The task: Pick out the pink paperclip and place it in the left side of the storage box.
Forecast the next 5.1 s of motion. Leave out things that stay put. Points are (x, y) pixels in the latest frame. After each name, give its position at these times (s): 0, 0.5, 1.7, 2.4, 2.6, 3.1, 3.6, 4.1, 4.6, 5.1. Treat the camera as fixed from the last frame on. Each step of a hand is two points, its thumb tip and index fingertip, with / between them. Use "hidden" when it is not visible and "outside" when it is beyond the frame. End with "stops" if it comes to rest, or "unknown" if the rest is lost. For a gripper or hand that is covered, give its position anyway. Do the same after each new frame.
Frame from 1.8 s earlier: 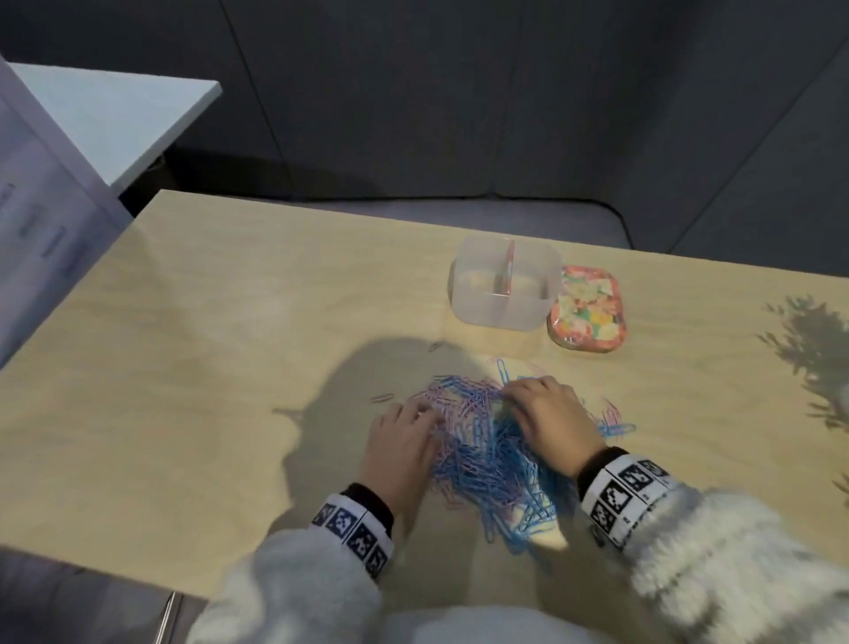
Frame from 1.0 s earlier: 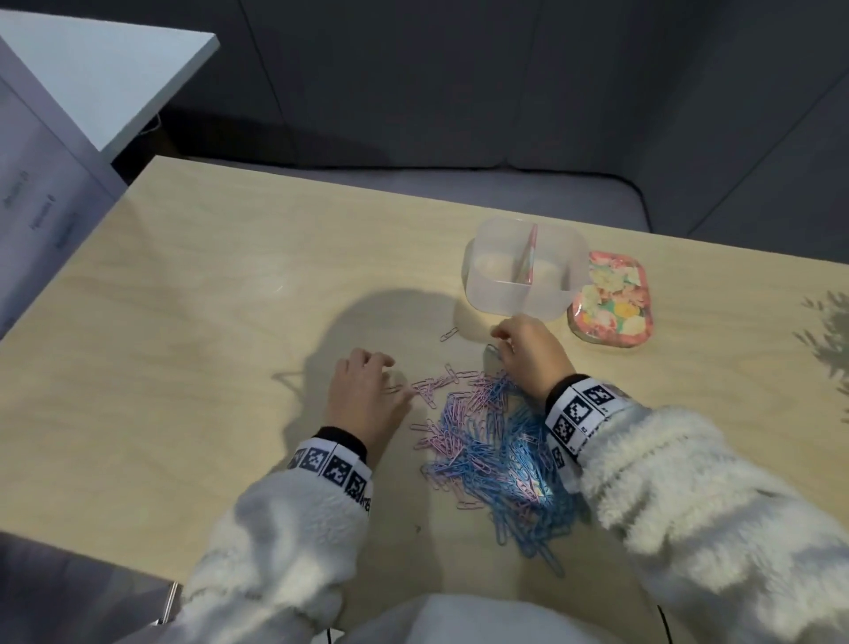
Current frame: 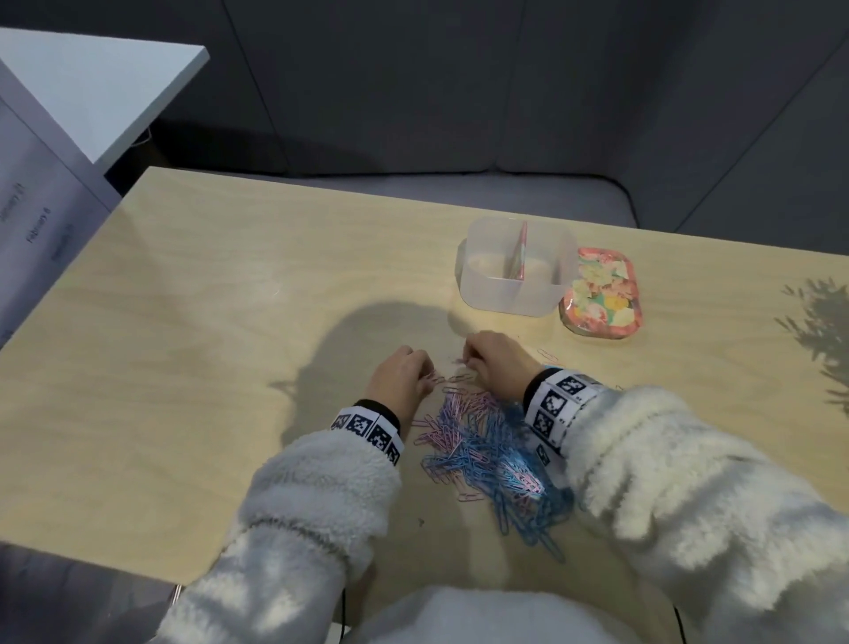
pink paperclip: (462, 360) (493, 261) hidden hidden hidden hidden hidden hidden hidden hidden
pink paperclip: (435, 376) (446, 347) hidden hidden hidden hidden hidden hidden hidden hidden
small bunch of pink paperclips: hidden hidden (483, 362) (483, 366) (502, 368) (484, 375) (509, 258) hidden hidden hidden
small bunch of pink paperclips: hidden hidden (534, 345) (524, 360) (580, 377) (550, 367) (562, 340) (501, 252) hidden hidden
pink paperclip: hidden hidden hidden hidden hidden hidden hidden hidden (449, 396) (494, 381)
left hand: (433, 379)/(428, 372) (447, 346)/(443, 347) (481, 363)/(473, 361) (482, 367)/(480, 361) (493, 373)/(500, 364) (482, 373)/(479, 368) (505, 256)/(505, 257) (467, 264)/(481, 261) (457, 413)/(440, 413) (461, 385)/(454, 376)
right hand: (469, 357)/(467, 360) (501, 257)/(494, 253) (545, 354)/(534, 354) (518, 358)/(527, 372) (584, 379)/(589, 390) (548, 371)/(556, 377) (572, 342)/(563, 341) (513, 256)/(496, 248) (463, 406)/(450, 405) (500, 382)/(497, 384)

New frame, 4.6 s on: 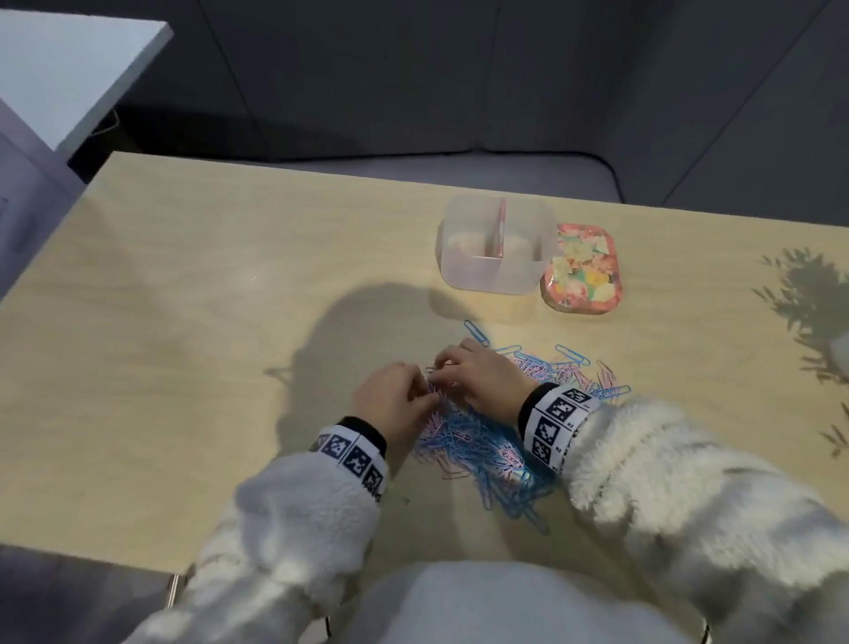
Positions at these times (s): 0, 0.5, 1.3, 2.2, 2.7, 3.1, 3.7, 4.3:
pink paperclip: (431, 377) (476, 360) (436, 284) hidden hidden hidden hidden hidden
small bunch of pink paperclips: hidden hidden hidden (446, 352) (375, 382) (389, 395) (399, 405) (469, 278)
left hand: (439, 393)/(422, 394) (443, 365)/(436, 357) (401, 308)/(400, 309) (450, 374)/(451, 361) (389, 346)/(388, 366) (402, 419)/(387, 393) (394, 402)/(386, 395) (406, 389)/(397, 388)
right hand: (445, 386)/(433, 385) (482, 361)/(479, 363) (445, 280)/(446, 289) (449, 343)/(447, 345) (472, 354)/(478, 357) (404, 398)/(396, 389) (400, 418)/(417, 403) (462, 280)/(467, 290)

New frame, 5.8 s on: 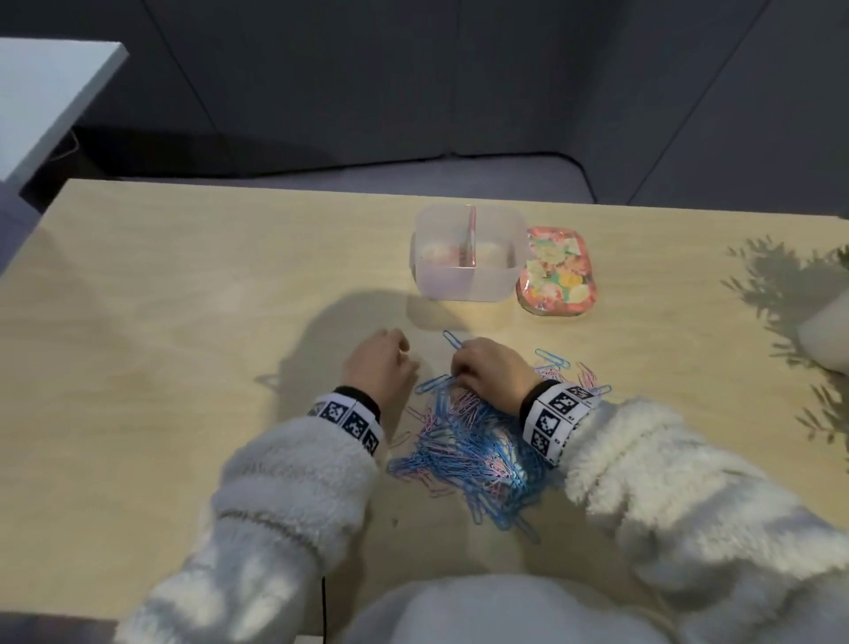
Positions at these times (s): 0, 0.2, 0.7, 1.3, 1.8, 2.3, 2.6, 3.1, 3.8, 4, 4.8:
small bunch of pink paperclips: hidden (473, 359) (421, 392) (451, 377) (419, 422) (437, 412) (445, 257) (452, 230) hidden hidden hidden
small bunch of pink paperclips: hidden hidden hidden hidden hidden hidden hidden hidden hidden (524, 374) (504, 360)
left hand: (414, 358)/(406, 351) (411, 371)/(405, 373) (396, 380)/(396, 383) (401, 429)/(400, 426) (412, 427)/(400, 428) (400, 419)/(395, 424) (391, 395)/(392, 397) (428, 248)/(430, 253) (471, 340)/(466, 342) (457, 384)/(452, 379) (456, 377)/(452, 373)
right hand: (457, 375)/(454, 372) (483, 356)/(470, 355) (429, 390)/(426, 392) (455, 378)/(452, 380) (420, 414)/(441, 411) (438, 405)/(458, 412) (448, 252)/(457, 257) (468, 226)/(450, 226) (520, 382)/(497, 372) (528, 383)/(520, 379) (500, 356)/(517, 374)

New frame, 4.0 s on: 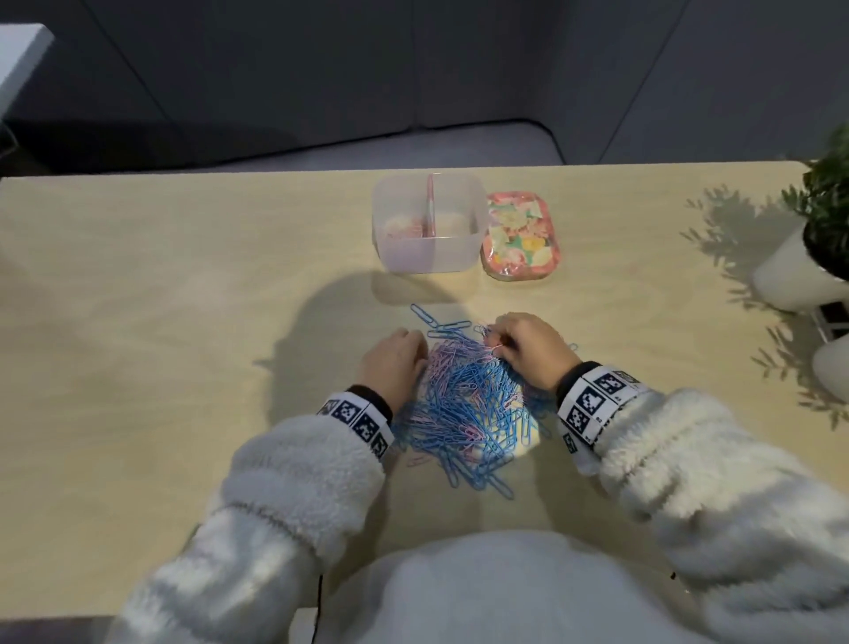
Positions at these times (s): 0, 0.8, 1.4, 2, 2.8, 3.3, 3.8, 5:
small bunch of pink paperclips: (492, 340) (469, 327) (437, 345) (435, 333) (432, 206) hidden hidden hidden
small bunch of pink paperclips: hidden (426, 356) (403, 349) (417, 375) (415, 226) (416, 229) hidden hidden
small bunch of pink paperclips: hidden hidden hidden hidden hidden hidden (420, 376) (387, 383)
small bunch of pink paperclips: hidden hidden hidden hidden hidden hidden (461, 354) (433, 345)
left hand: (427, 355)/(423, 352) (426, 348)/(422, 345) (422, 351)/(411, 358) (414, 373)/(409, 372) (403, 219)/(404, 220) (406, 225)/(412, 232) (420, 375)/(414, 373) (392, 382)/(389, 389)
right hand: (497, 349)/(490, 346) (466, 324)/(483, 340) (442, 341)/(429, 339) (447, 342)/(446, 339) (454, 195)/(428, 200) (451, 360)/(446, 357) (467, 353)/(458, 362) (434, 344)/(440, 342)

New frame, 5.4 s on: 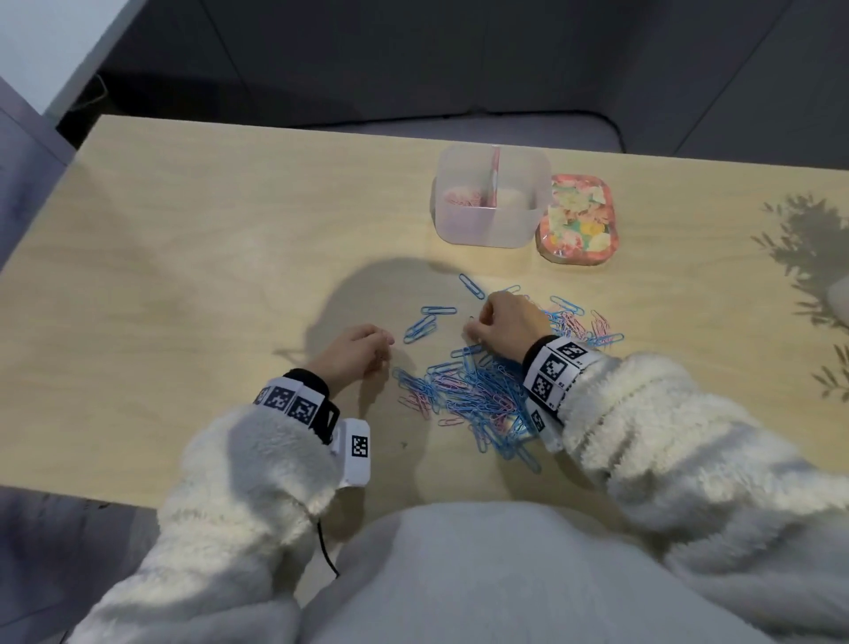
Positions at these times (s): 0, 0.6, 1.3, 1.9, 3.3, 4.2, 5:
small bunch of pink paperclips: (387, 345) (412, 354) (406, 361) (382, 356) (414, 364) (419, 391) (475, 183)
small bunch of pink paperclips: (470, 327) (487, 318) (510, 313) (493, 317) (470, 350) (478, 185) hidden
left hand: (388, 344)/(392, 347) (414, 354)/(416, 355) (412, 361)/(407, 363) (381, 341)/(386, 359) (419, 368)/(425, 367) (421, 395)/(416, 394) (467, 187)/(472, 175)
right hand: (470, 325)/(482, 333) (492, 310)/(484, 320) (509, 325)/(505, 319) (492, 326)/(491, 325) (479, 346)/(472, 345) (480, 194)/(477, 200) (475, 331)/(465, 329)

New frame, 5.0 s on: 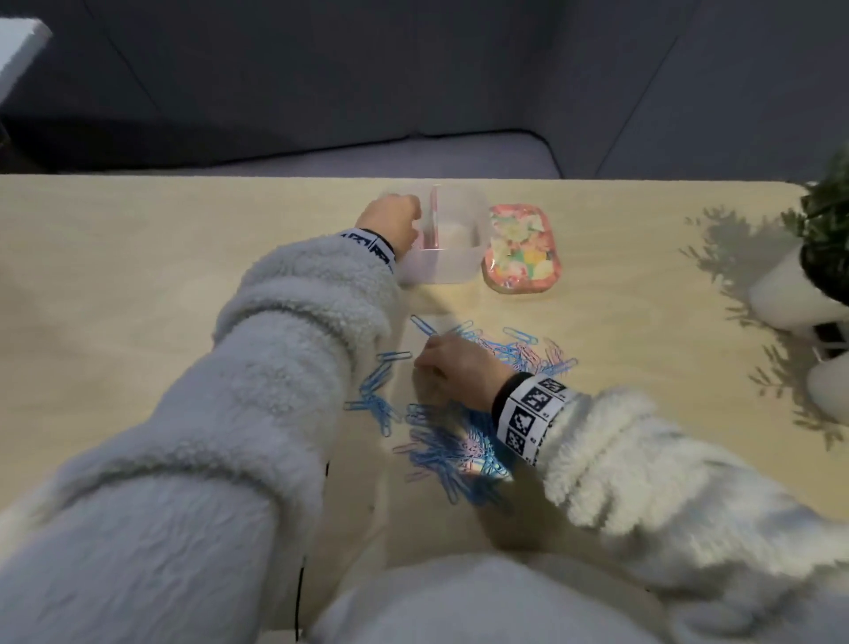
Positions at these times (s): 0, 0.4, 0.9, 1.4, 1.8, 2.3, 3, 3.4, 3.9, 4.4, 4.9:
small bunch of pink paperclips: (419, 364) (438, 387) (414, 415) (464, 372) (450, 444) (468, 415) (462, 397) (441, 436) (442, 435) (453, 421) (462, 442)
small bunch of pink paperclips: hidden hidden hidden hidden hidden (411, 428) (429, 430) (410, 407) (406, 448) (416, 461) (408, 424)
left hand: (407, 229)/(411, 215) (403, 360)/(405, 361) (399, 451)/(393, 446) (394, 434)/(398, 436) (397, 414)/(399, 419) (413, 431)/(408, 427) (432, 421)/(423, 415) (414, 409)/(411, 417) (414, 443)/(405, 455) (417, 467)/(413, 459) (402, 423)/(411, 426)
right hand: (432, 375)/(423, 372) (450, 383)/(440, 380) (416, 415)/(413, 408) (463, 381)/(459, 377) (441, 448)/(454, 436) (469, 414)/(466, 410) (471, 410)/(459, 406) (447, 444)/(440, 442) (451, 435)/(447, 438) (449, 409)/(460, 441) (459, 442)/(469, 451)

